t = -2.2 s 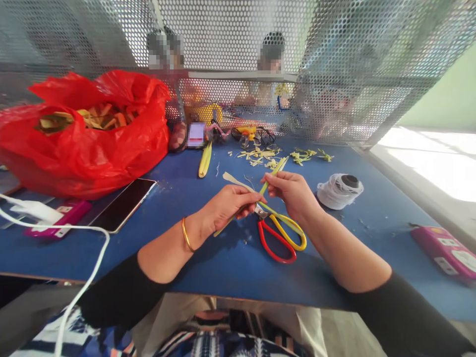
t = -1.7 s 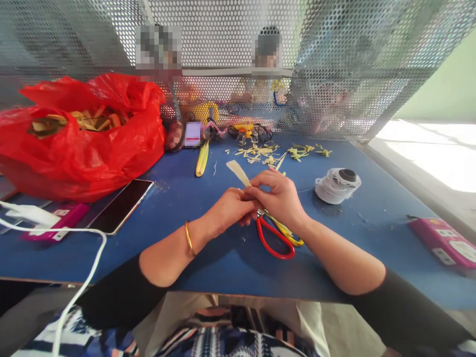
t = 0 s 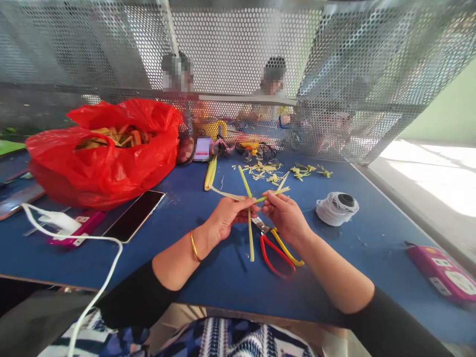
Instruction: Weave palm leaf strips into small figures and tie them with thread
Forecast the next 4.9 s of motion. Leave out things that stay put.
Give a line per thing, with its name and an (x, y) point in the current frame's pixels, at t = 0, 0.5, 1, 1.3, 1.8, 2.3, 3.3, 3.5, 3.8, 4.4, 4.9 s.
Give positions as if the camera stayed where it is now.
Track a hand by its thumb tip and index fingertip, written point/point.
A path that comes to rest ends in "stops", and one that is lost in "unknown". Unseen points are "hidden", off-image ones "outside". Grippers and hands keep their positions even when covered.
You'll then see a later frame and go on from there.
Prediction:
woven palm leaf strips: (251, 203) (249, 196) (252, 195) (261, 188) (251, 195) (253, 197) (253, 212) (252, 209) (259, 216) (251, 200) (250, 195)
left hand: (257, 197)/(257, 203) (255, 195)/(252, 197) (256, 199)/(255, 194) (249, 189)/(252, 186) (246, 194)/(259, 194) (257, 198)/(256, 199) (263, 227)/(260, 236) (265, 227)/(262, 238) (269, 217)/(263, 228) (254, 201)/(255, 203) (250, 203)/(257, 198)
right hand: (265, 191)/(264, 196) (257, 193)/(259, 206) (252, 204)/(253, 212) (268, 196)/(261, 199) (264, 202)/(254, 199) (260, 202)/(257, 209) (249, 210)/(251, 214) (253, 208)/(253, 217) (261, 201)/(256, 202) (257, 207)/(260, 217) (251, 215)/(245, 216)

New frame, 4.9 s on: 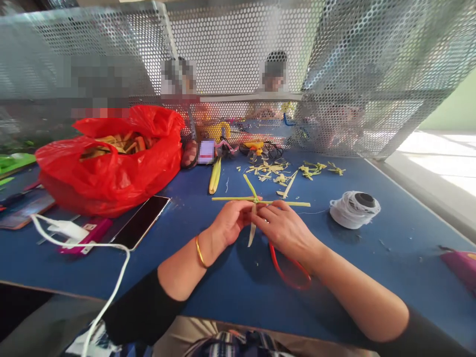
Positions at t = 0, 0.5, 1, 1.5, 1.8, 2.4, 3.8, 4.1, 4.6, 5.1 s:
woven palm leaf strips: (256, 200) (254, 203) (250, 201) (257, 202) (261, 207) (262, 208) (249, 201) (250, 205) stops
left hand: (255, 209)/(263, 203) (262, 208)/(261, 204) (256, 202)/(258, 199) (257, 203)/(262, 200) (262, 206)/(267, 206) (260, 206)/(270, 205) (254, 196)/(258, 201) (255, 202)/(257, 204) stops
right hand: (257, 222)/(250, 223) (254, 226)/(248, 228) (265, 210)/(267, 222) (268, 204)/(263, 202) (262, 211)/(262, 216) (260, 208)/(260, 215) (269, 200)/(269, 206) (273, 196)/(275, 203) (287, 187)/(287, 183) (269, 208)/(269, 217)

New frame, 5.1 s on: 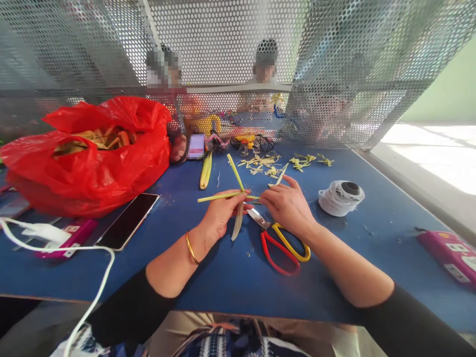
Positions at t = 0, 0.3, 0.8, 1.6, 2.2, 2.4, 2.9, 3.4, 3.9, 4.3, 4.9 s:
woven palm leaf strips: (244, 195) (248, 201) (250, 214) (238, 197) (250, 202) (253, 203) (253, 206) (257, 202) (242, 192) (252, 198) (255, 198)
left hand: (249, 195)/(251, 193) (255, 202)/(256, 206) (253, 208)/(258, 213) (240, 189)/(245, 189) (253, 195)/(255, 198) (258, 200)/(258, 203) (254, 203)/(260, 201) (257, 207)/(264, 201) (251, 193)/(249, 194) (263, 205)/(261, 211) (263, 204)/(256, 199)
right hand: (261, 198)/(261, 206) (258, 196)/(256, 193) (255, 206)/(256, 210) (244, 215)/(242, 216) (259, 195)/(259, 201) (256, 200)/(260, 205) (256, 198)/(259, 201) unknown

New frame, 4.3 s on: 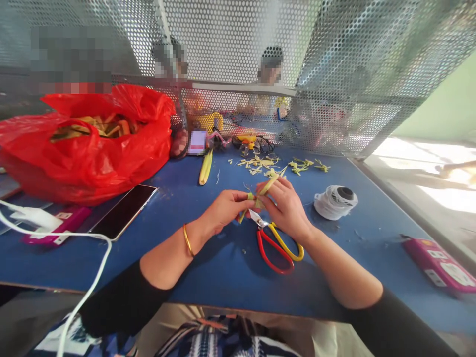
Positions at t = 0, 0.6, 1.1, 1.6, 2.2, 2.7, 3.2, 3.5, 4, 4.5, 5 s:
woven palm leaf strips: (252, 196) (255, 196) (251, 193) (252, 193) (253, 197) (259, 211) (262, 214) (260, 212) (251, 201) (247, 195) (243, 194)
left hand: (263, 204)/(260, 210) (263, 203)/(256, 198) (258, 196)/(252, 193) (258, 197)/(249, 197) (254, 201)/(252, 200) (256, 214)/(260, 216) (267, 223)/(262, 226) (268, 218)/(261, 224) (264, 204)/(257, 208) (262, 195)/(251, 201) (252, 190)/(249, 194)
right hand: (259, 195)/(255, 200) (260, 197)/(262, 201) (265, 189)/(262, 191) (260, 195)/(264, 201) (258, 201)/(260, 206) (256, 203)/(258, 206) (262, 188)/(267, 194) (261, 188)/(263, 194) (263, 192)/(260, 195) (238, 220)/(241, 226) (237, 231)/(238, 239)

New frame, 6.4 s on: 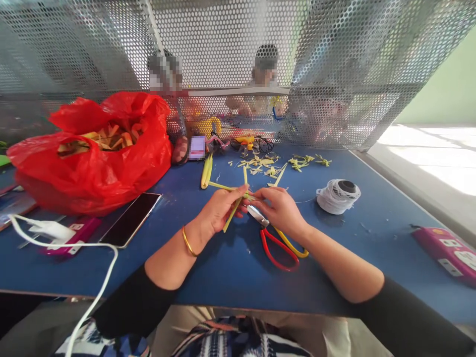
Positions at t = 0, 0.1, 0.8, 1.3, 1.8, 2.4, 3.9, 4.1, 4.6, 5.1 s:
woven palm leaf strips: (246, 194) (247, 196) (254, 207) (257, 207) (256, 209) (256, 206) (247, 195) (249, 196) (253, 204) (256, 211)
left hand: (254, 187)/(251, 197) (259, 196)/(251, 199) (263, 200)/(260, 210) (263, 207)/(262, 214) (275, 225)/(264, 236) (265, 205)/(263, 213) (257, 192)/(250, 196) (259, 194)/(251, 198) (267, 200)/(260, 210) (268, 209)/(257, 221)
right hand: (249, 200)/(253, 205) (251, 200)/(257, 209) (254, 193)/(259, 204) (269, 182)/(268, 181) (252, 201)/(255, 208) (257, 189)/(261, 200) (249, 202)/(251, 212) (252, 205)/(256, 217) (257, 189)/(262, 202) (265, 185)/(266, 193)

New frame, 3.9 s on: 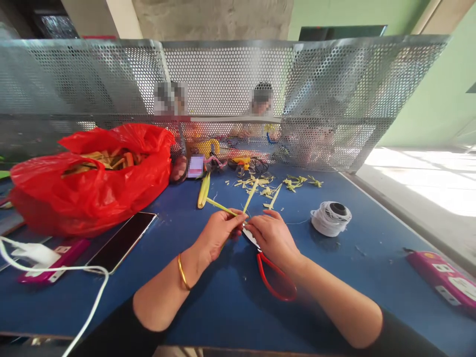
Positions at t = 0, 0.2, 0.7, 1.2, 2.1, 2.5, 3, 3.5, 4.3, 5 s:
woven palm leaf strips: (243, 216) (245, 217) (249, 226) (252, 234) (249, 225) (254, 232) (242, 213) (243, 217) (245, 211) (254, 231)
left hand: (252, 214)/(245, 218) (254, 216)/(246, 220) (262, 222)/(256, 233) (263, 231)/(253, 244) (258, 218)/(257, 232) (265, 232)/(257, 241) (251, 214)/(248, 210) (251, 218)/(247, 213) (250, 213)/(247, 211) (260, 230)/(258, 230)
right hand: (245, 224)/(247, 234) (248, 227)/(252, 239) (252, 211)/(258, 224) (260, 207)/(261, 215) (254, 207)/(257, 214) (253, 209)/(255, 220) (239, 229)/(240, 238) (239, 229)/(246, 241) (248, 219)/(256, 233) (250, 213)/(255, 222)

